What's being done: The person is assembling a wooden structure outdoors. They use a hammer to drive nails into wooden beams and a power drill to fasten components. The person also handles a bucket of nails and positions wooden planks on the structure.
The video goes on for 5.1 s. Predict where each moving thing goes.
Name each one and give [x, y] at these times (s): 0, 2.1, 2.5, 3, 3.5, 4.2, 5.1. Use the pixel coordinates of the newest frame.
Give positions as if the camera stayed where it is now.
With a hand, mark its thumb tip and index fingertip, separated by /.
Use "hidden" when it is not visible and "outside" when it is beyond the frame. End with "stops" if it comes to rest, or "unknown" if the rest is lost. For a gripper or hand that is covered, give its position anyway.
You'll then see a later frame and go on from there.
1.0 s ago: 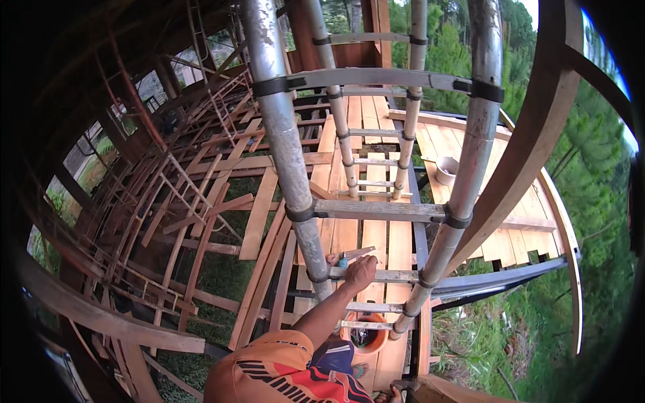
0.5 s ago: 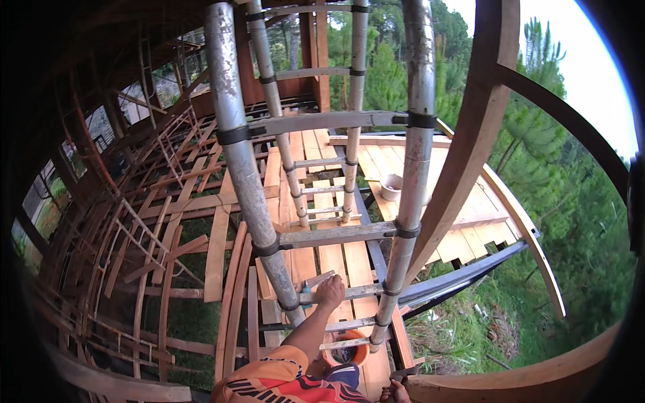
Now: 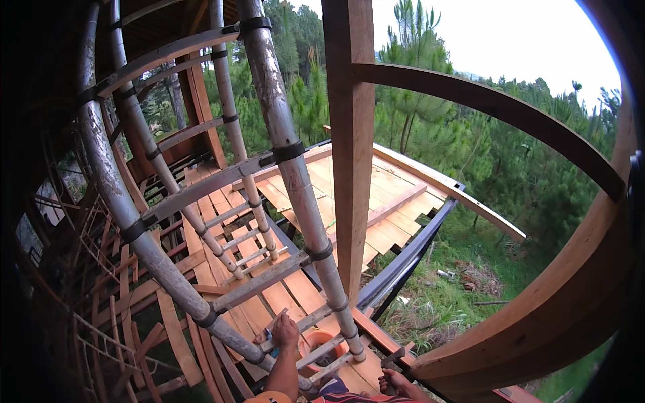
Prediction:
hatchet with dark handle: [391, 362] [363, 135] [338, 137] [356, 138] [351, 132] [375, 108] [382, 220]
left hand: [289, 320]/[286, 317] [276, 160]/[271, 157] [276, 163]/[270, 158] [283, 164]/[277, 159] [284, 163]/[277, 159] unknown
right hand: [381, 371]/[382, 378] [336, 141]/[354, 112] [317, 161]/[337, 116] [340, 156]/[356, 119] [337, 153]/[350, 115] [366, 113]/[367, 127] [367, 225]/[371, 221]

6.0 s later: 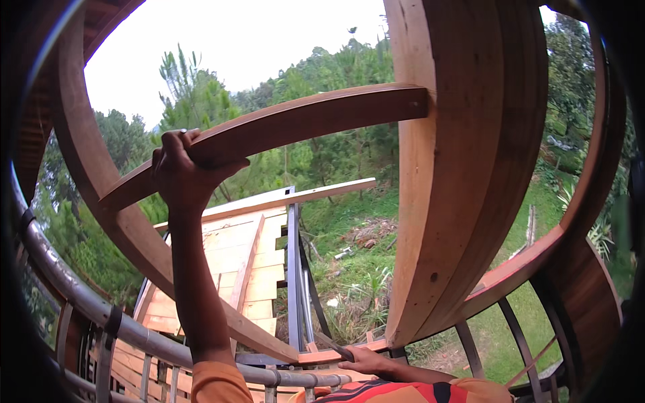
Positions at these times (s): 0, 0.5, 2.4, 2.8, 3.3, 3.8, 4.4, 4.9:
hatchet with dark handle: [343, 353] [371, 346] [395, 379] [407, 388] [398, 393] [405, 385] [368, 394] outside
left hand: [240, 159]/[191, 140] [241, 155]/[196, 137] [184, 311]/[192, 304] outside outside outside outside outside
right hand: [337, 366]/[345, 357] [364, 359]/[372, 353] [396, 389]/[404, 379] [403, 397]/[406, 391] [408, 396]/[407, 395] [415, 386]/[417, 386] [372, 402]/[376, 393] outside

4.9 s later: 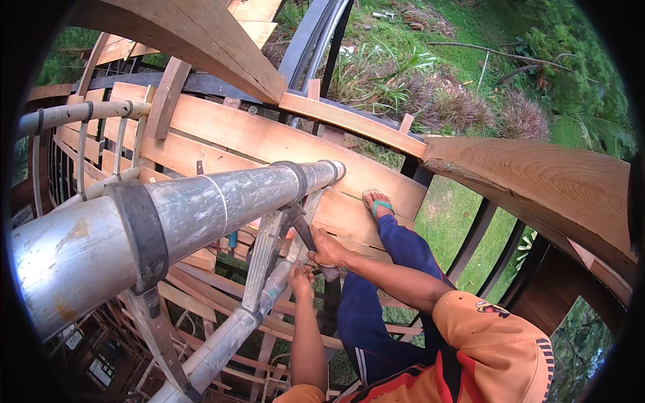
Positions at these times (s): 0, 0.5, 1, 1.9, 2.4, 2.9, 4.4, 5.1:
hatchet with dark handle: [306, 236] [294, 251] hidden hidden hidden hidden hidden hidden
metal nail: hidden [325, 294] [313, 279] hidden hidden hidden hidden hidden
left hand: [301, 267]/[301, 259] [328, 292]/[331, 287] [316, 282]/[314, 274] [372, 319]/[364, 318] [389, 321]/[379, 322] [400, 321]/[389, 324] stops
right hand: [308, 253]/[310, 227] [287, 241]/[286, 229] [286, 228]/[284, 210] [341, 269]/[343, 261] [344, 270]/[347, 262] [346, 274]/[348, 266] stops

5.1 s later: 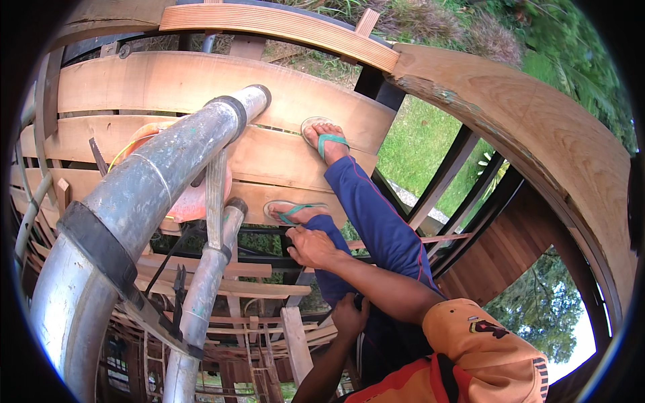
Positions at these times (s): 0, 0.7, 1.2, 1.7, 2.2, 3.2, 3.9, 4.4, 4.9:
metal nail: hidden hidden hidden hidden hidden hidden [204, 230] [171, 180] [150, 155]
left hand: [367, 298]/[355, 301] [370, 297]/[358, 299] [370, 297]/[359, 300] [371, 296]/[359, 295] [371, 296]/[359, 298] [354, 293]/[346, 296] [206, 225]/[206, 216] [168, 183]/[168, 176] [156, 158]/[159, 157]
right hand: [292, 250]/[294, 237] [293, 252]/[294, 237] [292, 251]/[294, 237] [288, 250]/[288, 233] [285, 249]/[288, 236] [285, 249]/[287, 233] [286, 214]/[282, 195] [317, 279]/[315, 265] [344, 231]/[336, 219]

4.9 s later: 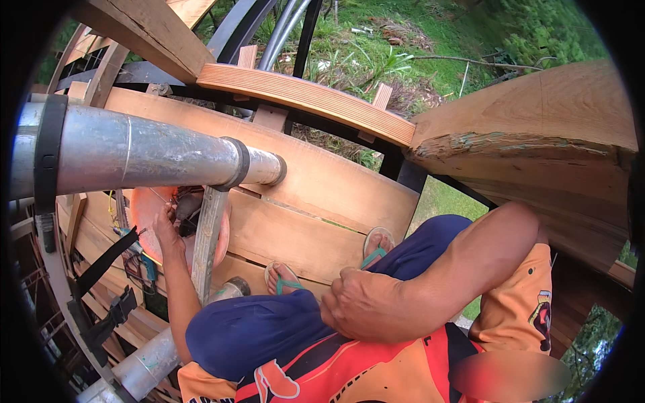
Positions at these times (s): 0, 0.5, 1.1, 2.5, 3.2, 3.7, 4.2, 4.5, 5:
steel try square with teal handle: hidden [160, 269] [164, 375] [427, 178] [393, 177] [380, 166] [387, 164] [396, 171] [405, 171]
left hand: [165, 204]/[169, 205] [183, 254]/[179, 249] [172, 397]/[152, 379] [408, 178]/[406, 172] [384, 174]/[375, 164] [373, 161]/[368, 156] [367, 165]/[363, 166] [383, 185]/[383, 183] [394, 179]/[396, 172]
right hand: [353, 317]/[344, 300] [345, 329]/[343, 312] [362, 318]/[354, 298] [441, 201]/[447, 196] [394, 182]/[395, 175] [387, 173]/[394, 168] [394, 170]/[400, 169] [397, 172]/[401, 171] [404, 164]/[400, 176]

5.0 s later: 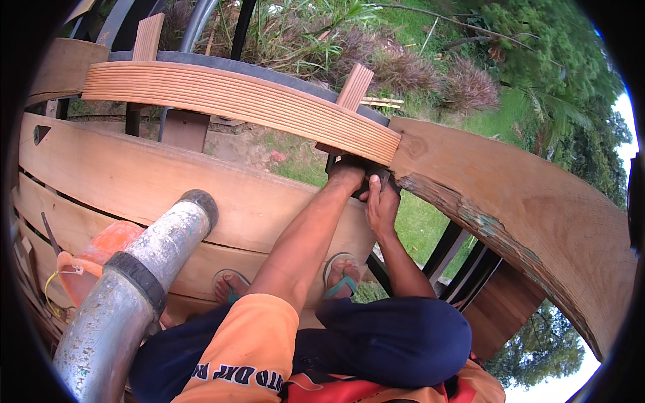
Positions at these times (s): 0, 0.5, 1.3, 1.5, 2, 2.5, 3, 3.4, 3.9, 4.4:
steel try square with teal handle: [373, 171] [378, 175] [378, 170] [380, 171] [377, 170] [374, 164] [372, 157] [375, 162] [377, 166] [378, 168]
right hand: [375, 175]/[367, 185] [376, 180]/[371, 183] [374, 181]/[374, 179] [369, 208]/[378, 193] [436, 292]/[441, 245] [473, 238]/[493, 191] [460, 236]/[474, 190] [461, 215]/[472, 177] [453, 216]/[469, 176] [451, 218]/[467, 174]

